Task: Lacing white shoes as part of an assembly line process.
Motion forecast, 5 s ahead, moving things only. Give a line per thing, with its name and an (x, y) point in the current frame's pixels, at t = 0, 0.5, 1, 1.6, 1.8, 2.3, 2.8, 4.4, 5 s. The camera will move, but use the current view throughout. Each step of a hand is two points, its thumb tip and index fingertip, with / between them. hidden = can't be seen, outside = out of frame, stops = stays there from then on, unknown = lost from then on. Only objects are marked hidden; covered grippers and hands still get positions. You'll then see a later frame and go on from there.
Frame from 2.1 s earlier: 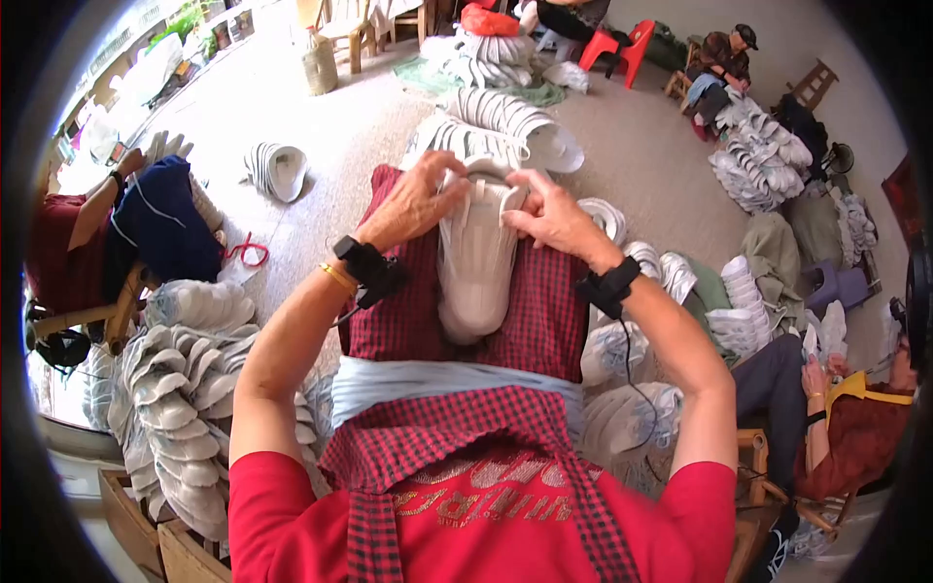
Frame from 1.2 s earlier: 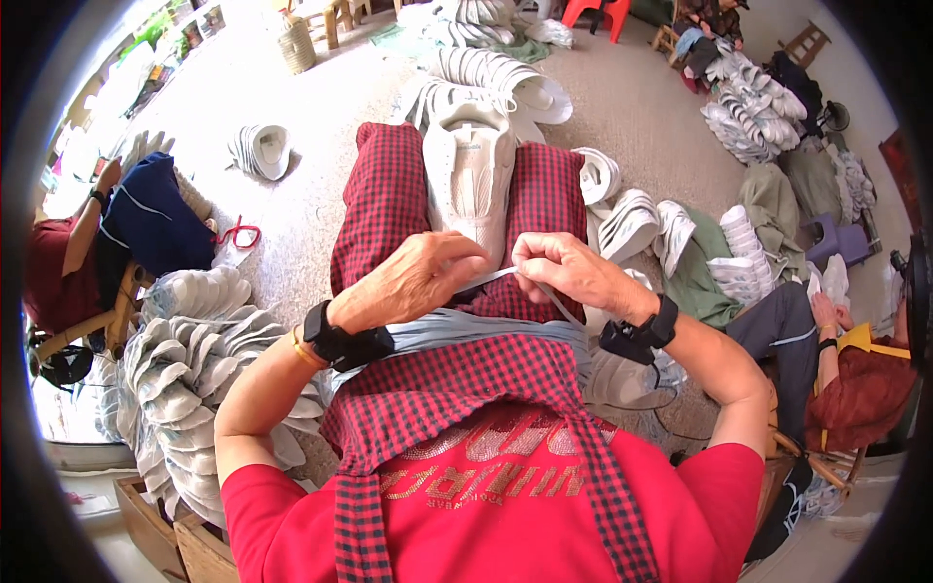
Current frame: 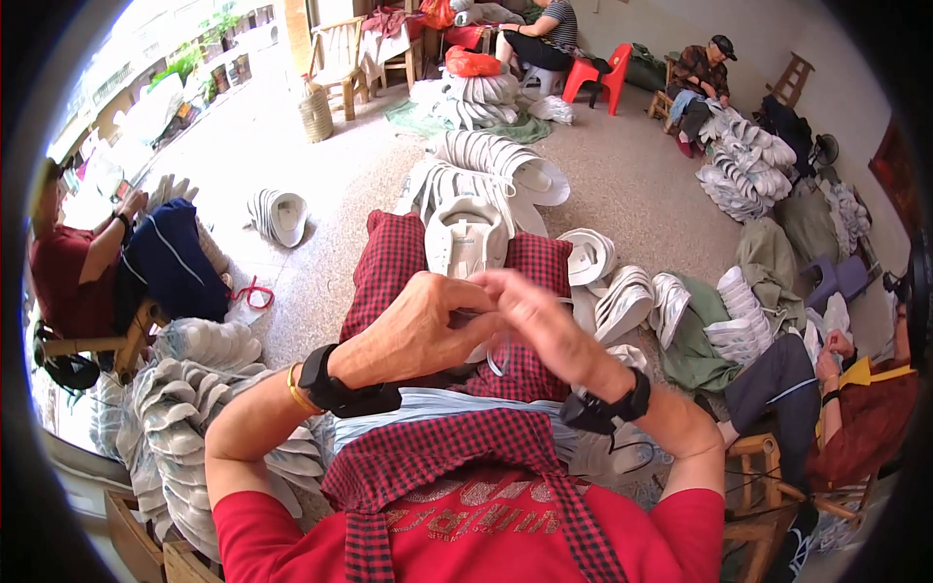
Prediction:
white shoe upper: (466, 255) (464, 284) (467, 285) stops
light blue shoelace: (493, 359) (509, 328) (512, 323) (504, 329) (506, 328) (506, 330) (506, 332) (363, 295) (470, 298)
left hand: (494, 327)/(486, 330) (460, 237)/(454, 221) (473, 233)/(461, 226) (447, 304)/(443, 301) (451, 305)/(446, 305) (453, 305)/(447, 305) (453, 302)/(447, 303) (163, 294)/(159, 289) (415, 297)/(428, 275)
right hand: (502, 296)/(474, 284) (487, 252)/(490, 254) (483, 267)/(487, 264) (486, 294)/(496, 291) (490, 297)/(499, 294) (488, 299)/(494, 299) (483, 299)/(496, 295) (521, 302)/(520, 284) (531, 301)/(526, 292)

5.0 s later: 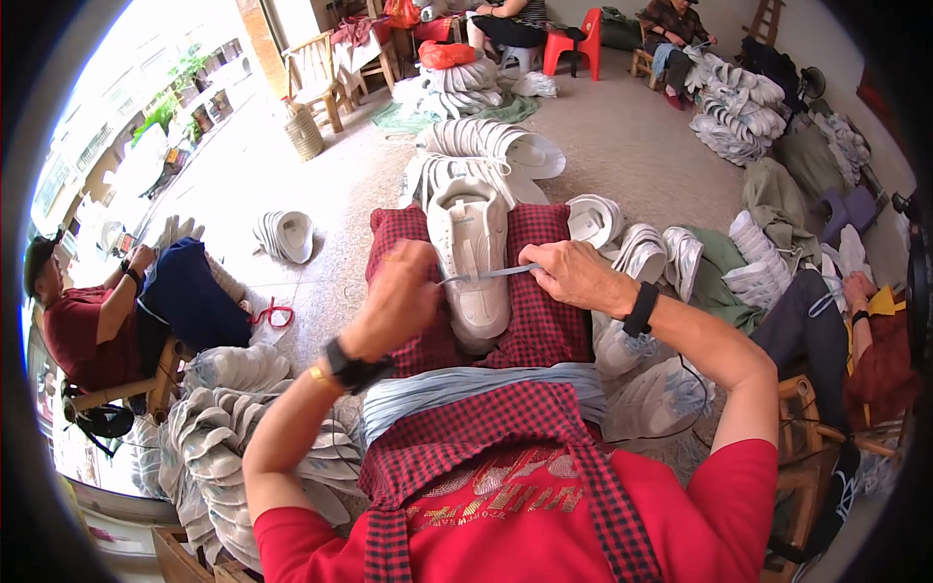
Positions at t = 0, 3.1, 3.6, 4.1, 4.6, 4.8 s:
light blue shoelace: (478, 275) (468, 269) (545, 307) (481, 276) stops
right hand: (539, 269)/(533, 261) (836, 373)/(833, 371) (863, 369)/(865, 359) (614, 228)/(611, 226) (511, 278)/(513, 273) (510, 277)/(514, 272)

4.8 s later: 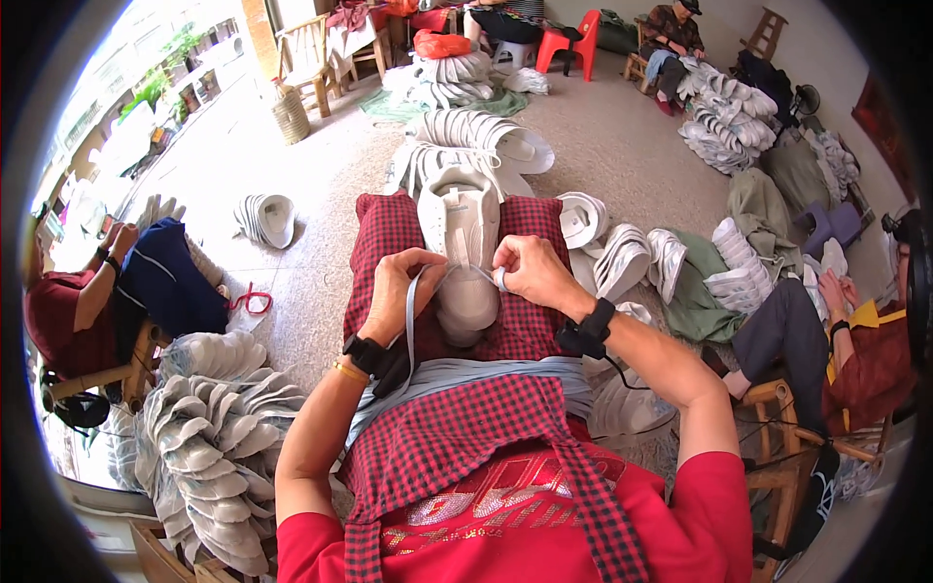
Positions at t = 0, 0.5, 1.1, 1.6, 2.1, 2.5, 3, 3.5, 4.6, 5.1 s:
light blue shoelace: (466, 267) (460, 267) (459, 270) (460, 267) (462, 268) (463, 267) (459, 316) (448, 284) (455, 280) (457, 272)
left hand: (443, 267)/(441, 264) (425, 278)/(425, 276) (432, 270)/(432, 264) (432, 277)/(431, 272) (437, 280)/(436, 273) (442, 278)/(443, 270) (440, 274)/(457, 253) (431, 278)/(446, 267) (440, 258)/(433, 264) (444, 233)/(435, 237)
right hand: (497, 270)/(502, 264) (491, 262)/(502, 260) (485, 266)/(493, 261) (486, 265)/(490, 262) (488, 266)/(492, 263) (487, 265)/(492, 262) (488, 250)/(475, 238) (497, 261)/(487, 260) (495, 269)/(490, 262) (491, 260)/(485, 251)

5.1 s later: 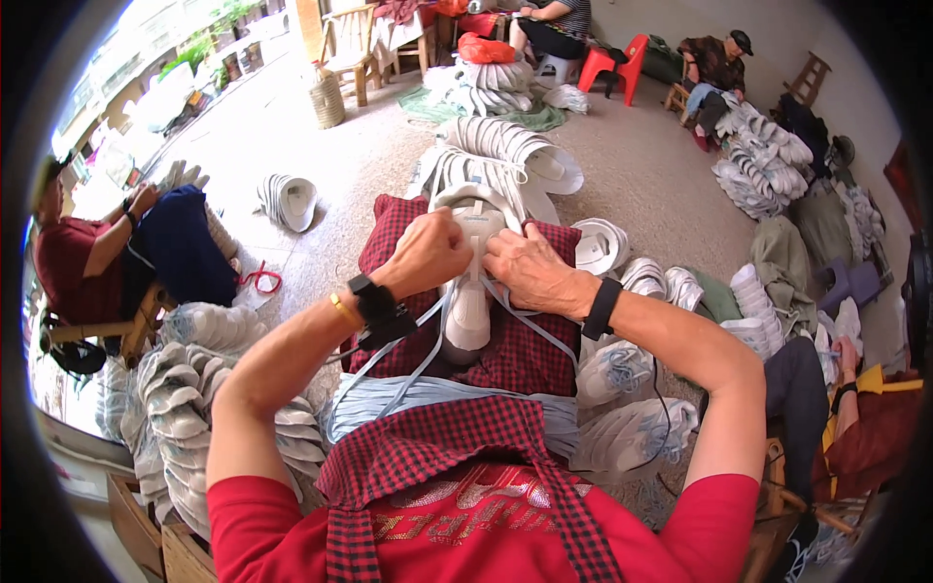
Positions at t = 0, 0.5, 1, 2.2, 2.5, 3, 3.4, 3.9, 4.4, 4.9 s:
light blue shoelace: (466, 287) (487, 286) (490, 292) (479, 290) (479, 290) (480, 294) (472, 300) (453, 295) (458, 278) (475, 274)
left hand: (459, 246)/(450, 249) (470, 252)/(472, 267) (467, 263)/(473, 275) (466, 238)/(491, 217) (479, 238)/(494, 221) (486, 234)/(500, 238) outside unknown
right hand: (503, 280)/(499, 270) (510, 274)/(500, 278) (504, 198)/(511, 201) (506, 212)/(496, 216) (510, 215)/(497, 218) (501, 215)/(494, 219) (487, 255)/(478, 250) (507, 259)/(502, 256) (525, 266)/(525, 246) (486, 167)/(487, 185)

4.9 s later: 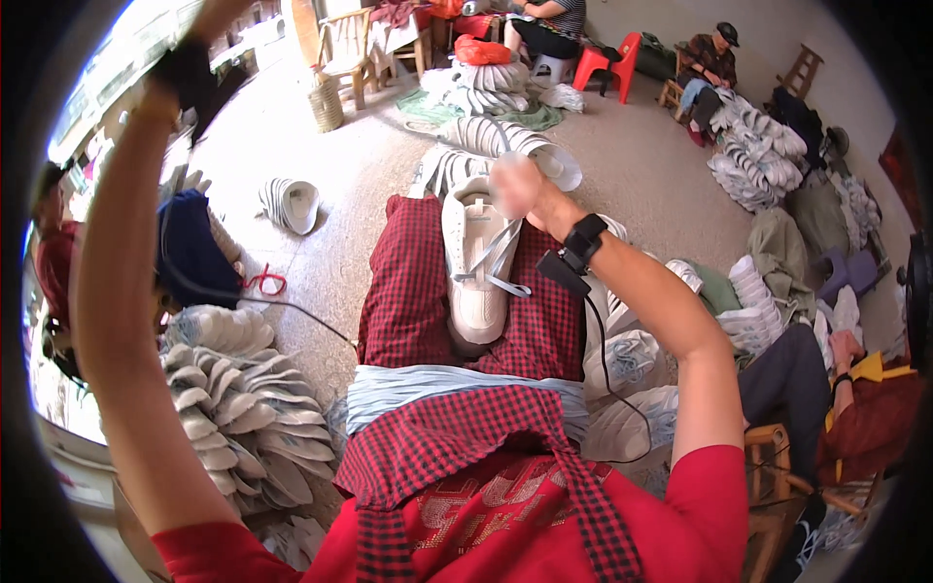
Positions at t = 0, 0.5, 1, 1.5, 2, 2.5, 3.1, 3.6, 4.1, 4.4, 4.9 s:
light blue shoelace: (484, 265) (487, 265) (487, 264) (475, 265) (483, 261) (480, 243) (495, 235) (488, 251) (538, 248) (552, 213) (476, 275)
left hand: (283, 24)/(279, 9) (465, 294)/(457, 281) (469, 306)/(465, 298) (444, 293)/(430, 281) (470, 343)/(490, 309) (458, 280)/(460, 272) (461, 284)/(460, 274) (464, 279)/(457, 271) (470, 242)/(481, 237) (477, 228)/(474, 236) (265, 235)/(274, 234)
right hand: (491, 164)/(491, 182) (488, 175)/(483, 190) (482, 176)/(480, 193) (480, 180)/(469, 192) (448, 149)/(453, 148) (440, 87)/(442, 103) (429, 103)/(435, 127) (504, 101)/(493, 143) (726, 25)/(670, 46) unknown

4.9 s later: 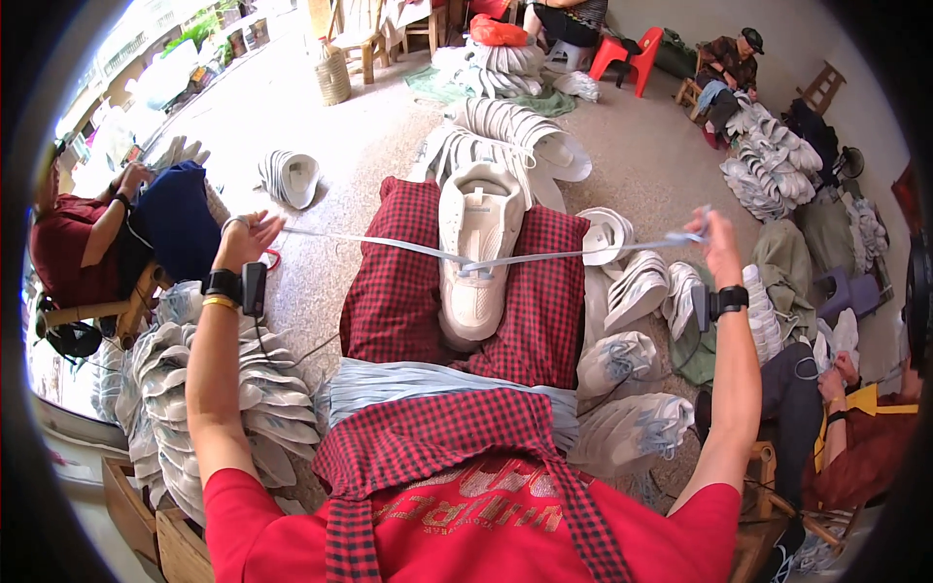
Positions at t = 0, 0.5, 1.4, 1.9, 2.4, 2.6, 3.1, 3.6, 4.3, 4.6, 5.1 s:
light blue shoelace: (474, 265) (470, 263) (476, 265) (472, 261) (514, 310) (480, 278) stops
left hand: (257, 212)/(267, 211) (418, 244)/(428, 235) (207, 203)/(217, 191) (55, 243)/(54, 224) unknown
right hand: (705, 211)/(693, 213) (518, 276)/(514, 252) (762, 218)/(755, 205) unknown

